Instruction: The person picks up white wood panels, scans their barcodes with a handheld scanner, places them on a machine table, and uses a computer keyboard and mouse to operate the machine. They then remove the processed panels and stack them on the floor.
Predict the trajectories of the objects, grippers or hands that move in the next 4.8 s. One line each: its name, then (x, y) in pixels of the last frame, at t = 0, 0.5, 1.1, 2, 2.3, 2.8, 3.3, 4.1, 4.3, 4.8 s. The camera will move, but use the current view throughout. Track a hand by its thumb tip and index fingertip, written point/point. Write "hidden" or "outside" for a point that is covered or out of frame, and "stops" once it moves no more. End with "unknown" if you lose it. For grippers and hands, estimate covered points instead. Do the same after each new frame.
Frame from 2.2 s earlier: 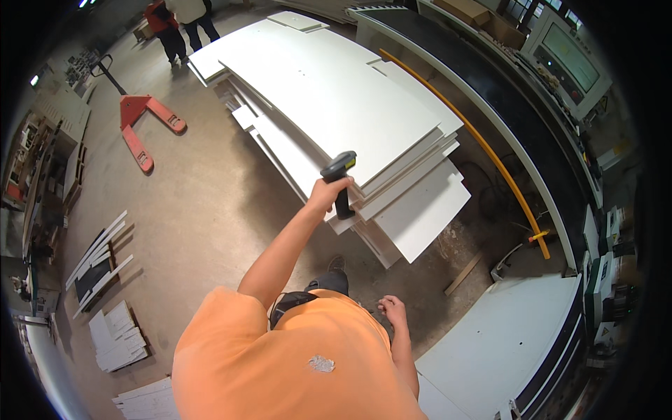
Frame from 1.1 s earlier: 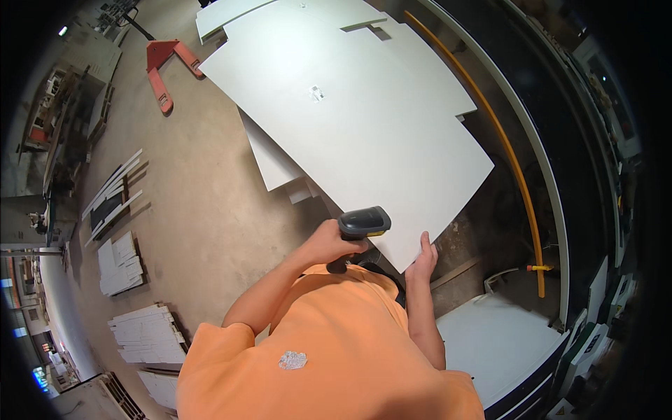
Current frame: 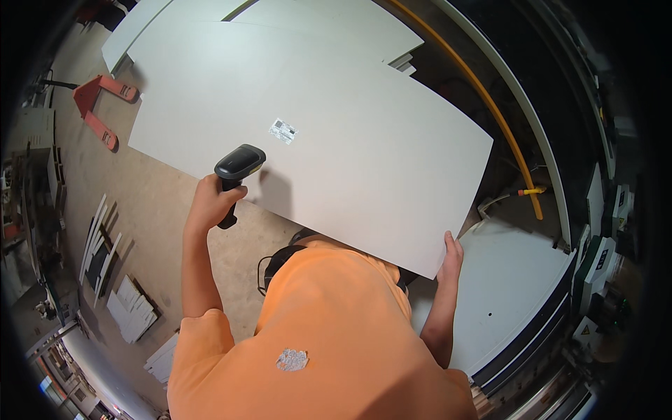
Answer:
black handheld barcode scanner: (235, 172) (223, 180) (231, 184) (260, 201) (266, 202) (251, 199) (387, 118) (496, 105) (487, 83) (451, 27)
large white wood panel with barcode label: (304, 131) (280, 131) (274, 133) (359, 150) (363, 148) (439, 158) (502, 133) (524, 66) (518, 31) (488, 14)
yellow air blow gun: (531, 191) (531, 191) (531, 191) (531, 191) (531, 191) (531, 191) (531, 191) (531, 191) (531, 191) (520, 203)
left hand: (242, 192)/(236, 193) (233, 180)/(236, 180) (241, 186)/(238, 181) (265, 194)/(264, 195) (272, 194)/(270, 194) (254, 185)/(255, 186) (393, 111)/(385, 114) (504, 107)/(496, 111) (496, 82)/(489, 90) (460, 27)/(452, 37)
right hand: (450, 233)/(444, 230) (461, 222)/(453, 223) (467, 219)/(457, 220) (455, 190)/(441, 191) (451, 198)/(436, 195) (507, 205)/(498, 213) (544, 258)/(533, 256) (529, 159)/(524, 161) (504, 139)/(498, 140) (514, 197)/(510, 199)

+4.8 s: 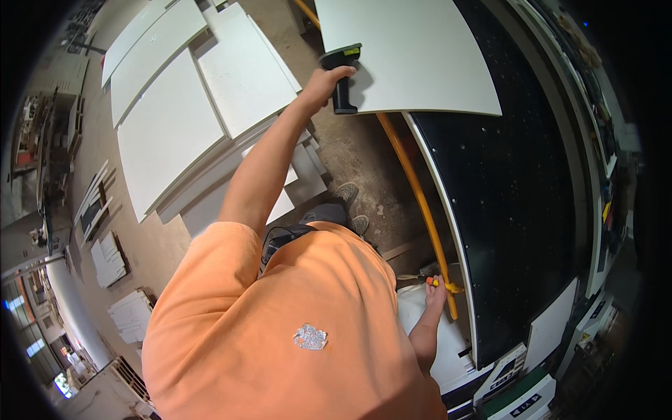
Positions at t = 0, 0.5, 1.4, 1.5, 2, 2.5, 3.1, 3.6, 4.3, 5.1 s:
black handheld barcode scanner: (341, 69) (321, 78) (265, 178) (263, 180) (253, 182) hidden hidden hidden hidden hidden
large white wood panel with barcode label: (399, 42) (407, 55) (401, 79) (401, 79) (401, 79) (401, 79) (401, 12) (405, 4) outside outside
yellow air blow gun: (445, 285) (417, 317) (396, 292) (395, 292) (399, 291) (404, 291) (445, 275) (461, 305) (404, 384) (509, 331)
left hand: (352, 69)/(347, 82) (330, 77)/(329, 88) (270, 189)/(263, 188) (265, 192)/(258, 189) (250, 204)/(240, 195) (316, 127)/(312, 143) (457, 103)/(449, 88) (447, 93)/(444, 71) (436, 77)/(434, 55) (432, 58)/(422, 56)
right hand: (441, 276)/(438, 276) (411, 324)/(409, 316) (396, 307)/(402, 303) (393, 307)/(400, 303) (396, 311)/(397, 304) (401, 310)/(397, 296) (435, 289)/(424, 273) (445, 300)/(431, 295) (408, 377)/(410, 366) (506, 322)/(496, 320)

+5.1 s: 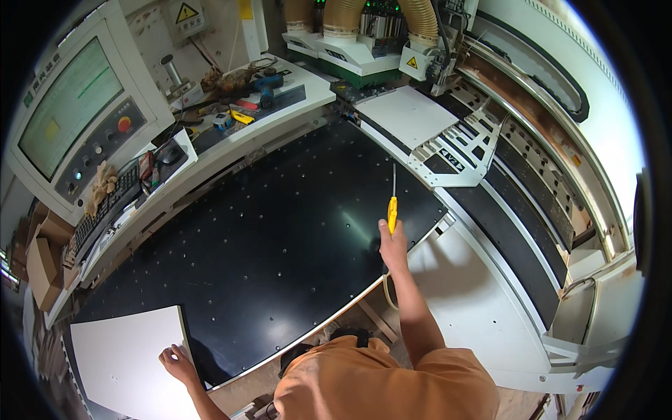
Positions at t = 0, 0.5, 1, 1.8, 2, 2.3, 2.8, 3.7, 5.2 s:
large white wood panel with barcode label: (126, 367) (128, 371) (129, 365) (119, 348) (125, 335) (151, 331) (168, 323) (132, 369) (133, 370)
yellow air blow gun: (393, 213) (386, 213) (389, 213) (388, 218) (389, 217) (396, 217) (454, 263) (282, 316) (200, 333)
left hand: (172, 347)/(173, 352) (165, 315)/(164, 321) (158, 293)/(155, 298) (152, 297)/(149, 302) (148, 299)/(145, 306) (145, 297)/(145, 306) (142, 296)/(141, 305) (150, 293)/(153, 300) (155, 290)/(155, 294)
right hand: (384, 222)/(387, 228) (378, 222)/(387, 223) (381, 223)/(390, 224) (379, 226)/(390, 230) (381, 224)/(391, 230) (390, 222)/(393, 233) (449, 258)/(436, 258) (281, 310)/(294, 327) (220, 345)/(209, 329)

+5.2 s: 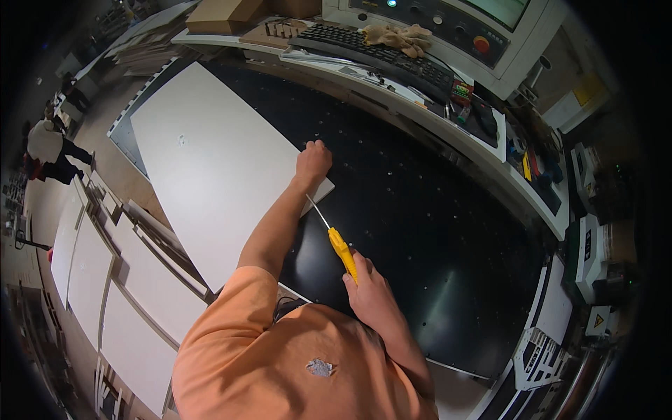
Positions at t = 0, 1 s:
large white wood panel with barcode label: (213, 163) (244, 142)
yellow air blow gun: (341, 250) (491, 355)
left hand: (325, 149)/(320, 150) (313, 143)/(303, 144)
right hand: (345, 280)/(351, 257) (485, 348)/(478, 352)

